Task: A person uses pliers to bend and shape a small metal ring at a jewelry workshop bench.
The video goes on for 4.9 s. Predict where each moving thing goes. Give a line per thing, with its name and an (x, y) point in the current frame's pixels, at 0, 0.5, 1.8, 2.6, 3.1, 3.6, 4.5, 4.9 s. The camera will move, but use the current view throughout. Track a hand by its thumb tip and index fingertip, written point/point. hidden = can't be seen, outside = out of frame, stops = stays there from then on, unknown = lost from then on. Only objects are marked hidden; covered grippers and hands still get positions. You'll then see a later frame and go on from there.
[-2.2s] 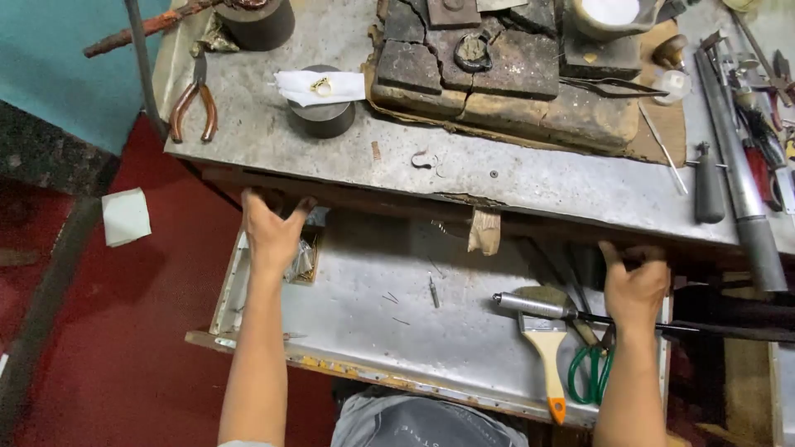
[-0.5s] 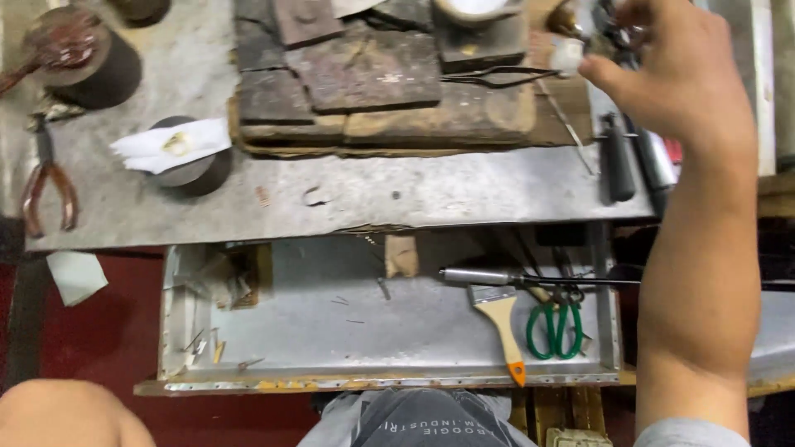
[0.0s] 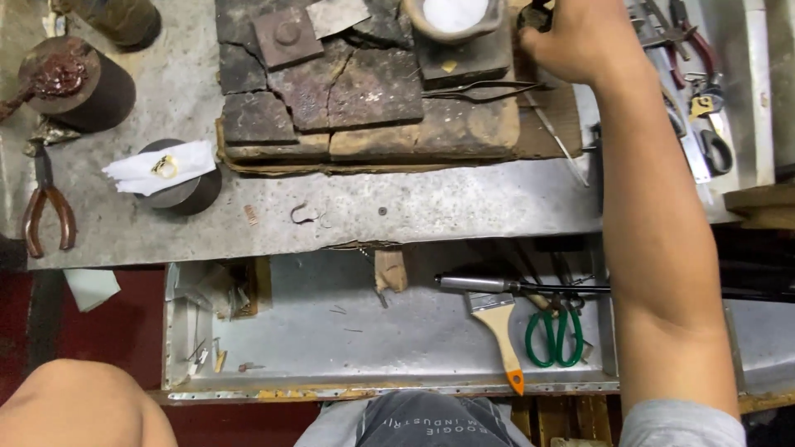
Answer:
open metal ring band: (302, 215) (302, 215) (302, 215) (304, 229) (284, 279) (344, 285) (364, 287) (370, 283)
thin curved wire piece: (324, 221) hidden hidden hidden hidden (377, 297) (392, 304) (399, 306)
small dark round metal holder: (569, 43) (524, 39) (524, 39) (524, 39) (524, 39) hidden hidden hidden

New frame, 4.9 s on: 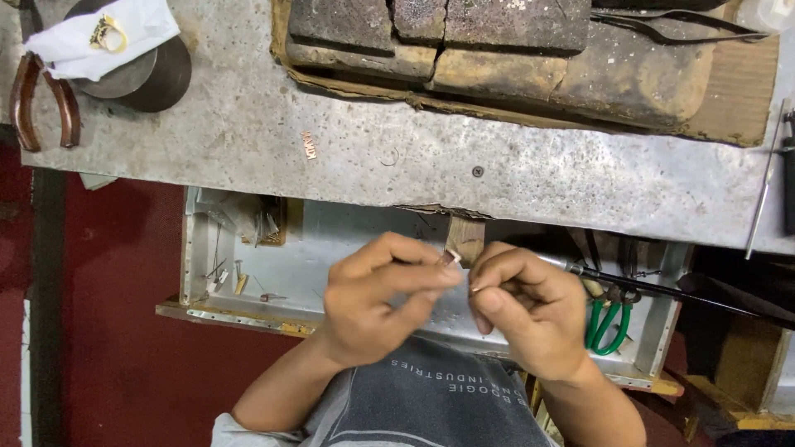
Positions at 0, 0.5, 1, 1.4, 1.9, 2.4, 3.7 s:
open metal ring band: (450, 258) (430, 289) (465, 293) (481, 288) (511, 249) (503, 266) (490, 291)
thin curved wire piece: (476, 289) (491, 295) hidden hidden hidden hidden (565, 169)
left hand: (438, 283)/(452, 273) (429, 280)/(438, 271) (458, 281)/(460, 242) (470, 276)/(485, 235) (486, 268)/(501, 260) (498, 284)/(511, 282) (490, 285)/(504, 276)
right hand: (481, 296)/(475, 297) (501, 295)/(500, 294) (465, 307)/(459, 292) (476, 308)/(473, 297) (502, 272)/(504, 273) (497, 294)/(495, 288) (562, 184)/(562, 185)

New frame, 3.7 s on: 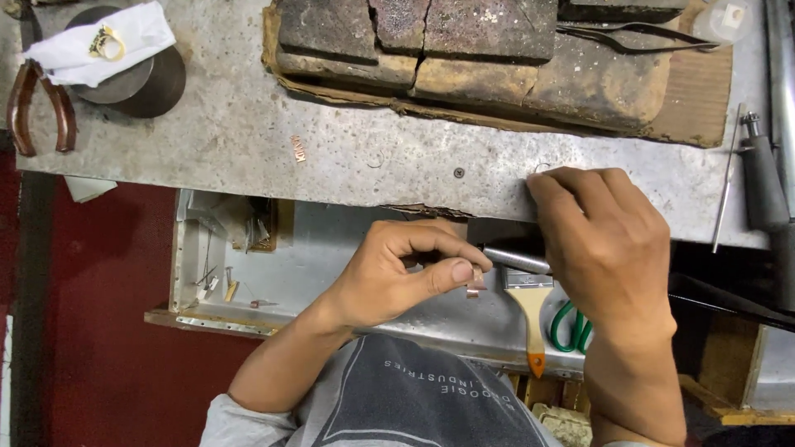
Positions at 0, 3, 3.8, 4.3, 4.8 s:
open metal ring band: (475, 281) (436, 285) (384, 281) (410, 291) (431, 287)
left hand: (473, 272)/(486, 265) (430, 275)/(440, 265) (374, 268)/(386, 260) (405, 276)/(414, 268) (425, 277)/(438, 267)
right hand: (539, 179)/(539, 180) (643, 345)/(616, 292) (556, 266)/(586, 288) unknown

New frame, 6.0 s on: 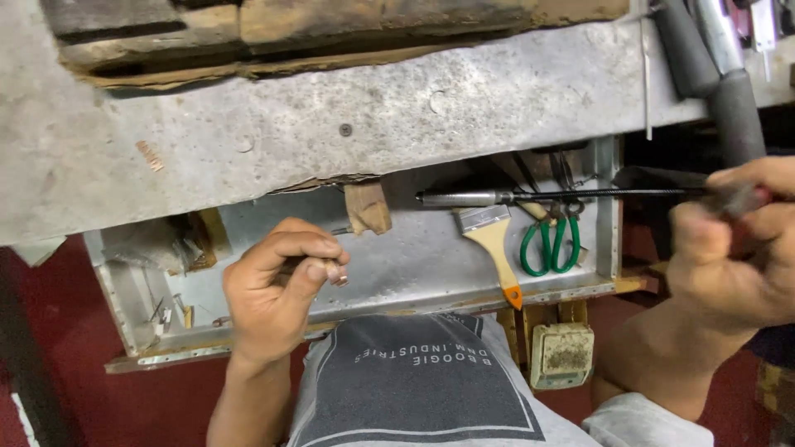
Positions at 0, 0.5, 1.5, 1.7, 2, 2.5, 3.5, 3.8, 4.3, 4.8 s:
open metal ring band: (337, 273) (348, 272) (357, 284) (350, 258) (348, 245) (366, 263) (383, 306) stops
red-handled round-nose pliers: (740, 201) (465, 249) (462, 247) (461, 237) (453, 232) (434, 251) (428, 286) (425, 289) (427, 292) (427, 298)
left hand: (323, 263)/(335, 251) (337, 262)/(351, 249) (349, 272)/(363, 259) (347, 253)/(353, 236) (343, 237)/(357, 222) (349, 252)/(364, 239) (370, 297)/(390, 291) (371, 299)/(383, 292) (365, 302)/(379, 297) (362, 309)/(376, 301)
right hand: (708, 196)/(723, 234) (453, 271)/(502, 249) (445, 262)/(491, 247) (442, 253)/(483, 240) (435, 248)/(479, 239) (420, 266)/(468, 253) (417, 302)/(467, 282) (407, 308)/(468, 285) (407, 318)/(469, 288) (406, 320)/(468, 295)

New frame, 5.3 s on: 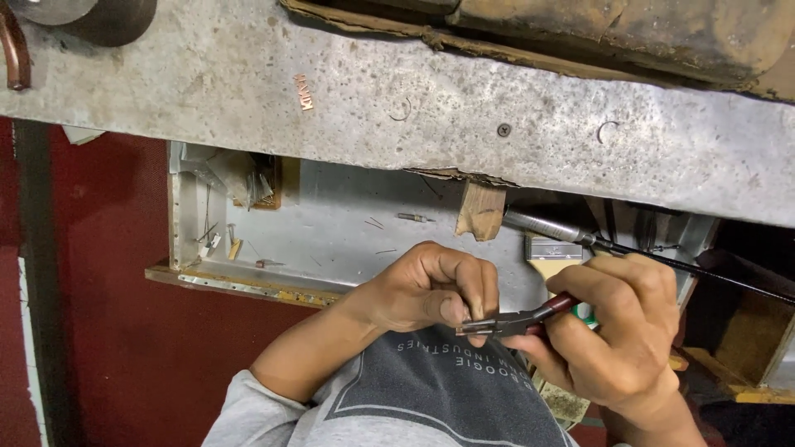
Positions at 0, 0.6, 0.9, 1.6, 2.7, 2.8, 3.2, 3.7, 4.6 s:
open metal ring band: (470, 323) (472, 311) (501, 304) (471, 242) (475, 250) (475, 250) (469, 251) stops
red-handled round-nose pliers: (524, 322) (526, 313) (567, 328) (540, 263) (520, 275) (518, 275) (517, 273) (512, 275) (533, 267)
left hand: (460, 312)/(475, 314) (464, 297)/(479, 301) (493, 306)/(499, 287) (478, 272)/(478, 253) (472, 270)/(472, 265) (471, 270)/(472, 266) (472, 274)/(473, 261) (469, 275)/(464, 265) (471, 277)/(463, 268)
right hand: (507, 340)/(569, 329) (514, 334)/(569, 321) (513, 313)/(572, 336) (524, 276)/(574, 276) (501, 285)/(556, 296) (499, 285)/(555, 297) (502, 287)/(554, 298) (493, 284)/(549, 301) (526, 288)/(559, 287)

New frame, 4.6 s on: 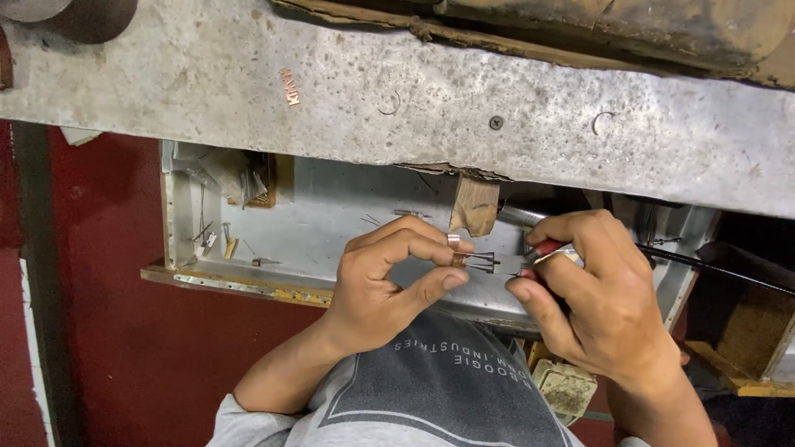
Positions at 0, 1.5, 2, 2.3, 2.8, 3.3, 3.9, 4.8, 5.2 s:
open metal ring band: (456, 250) (452, 282) (457, 287) (460, 290) (486, 296) (477, 264) (482, 271) (494, 246) hidden
red-handled round-nose pliers: (527, 264) (555, 276) (556, 280) (543, 290) (539, 287) (532, 280) (530, 284) (545, 272) (678, 264)
left hand: (463, 276)/(455, 266) (445, 272)/(455, 226) (447, 276)/(452, 219) (452, 279)/(463, 232) (458, 306)/(476, 290) (474, 290)/(479, 269) (471, 293)/(479, 273) (465, 287)/(471, 270) (437, 245)/(435, 237)
right hand: (519, 285)/(553, 284) (539, 294)/(580, 283) (541, 298)/(583, 292) (531, 308)/(581, 298) (525, 303)/(579, 292) (523, 300)/(571, 291) (519, 309)/(571, 293) (548, 294)/(568, 282) (688, 288)/(678, 297)

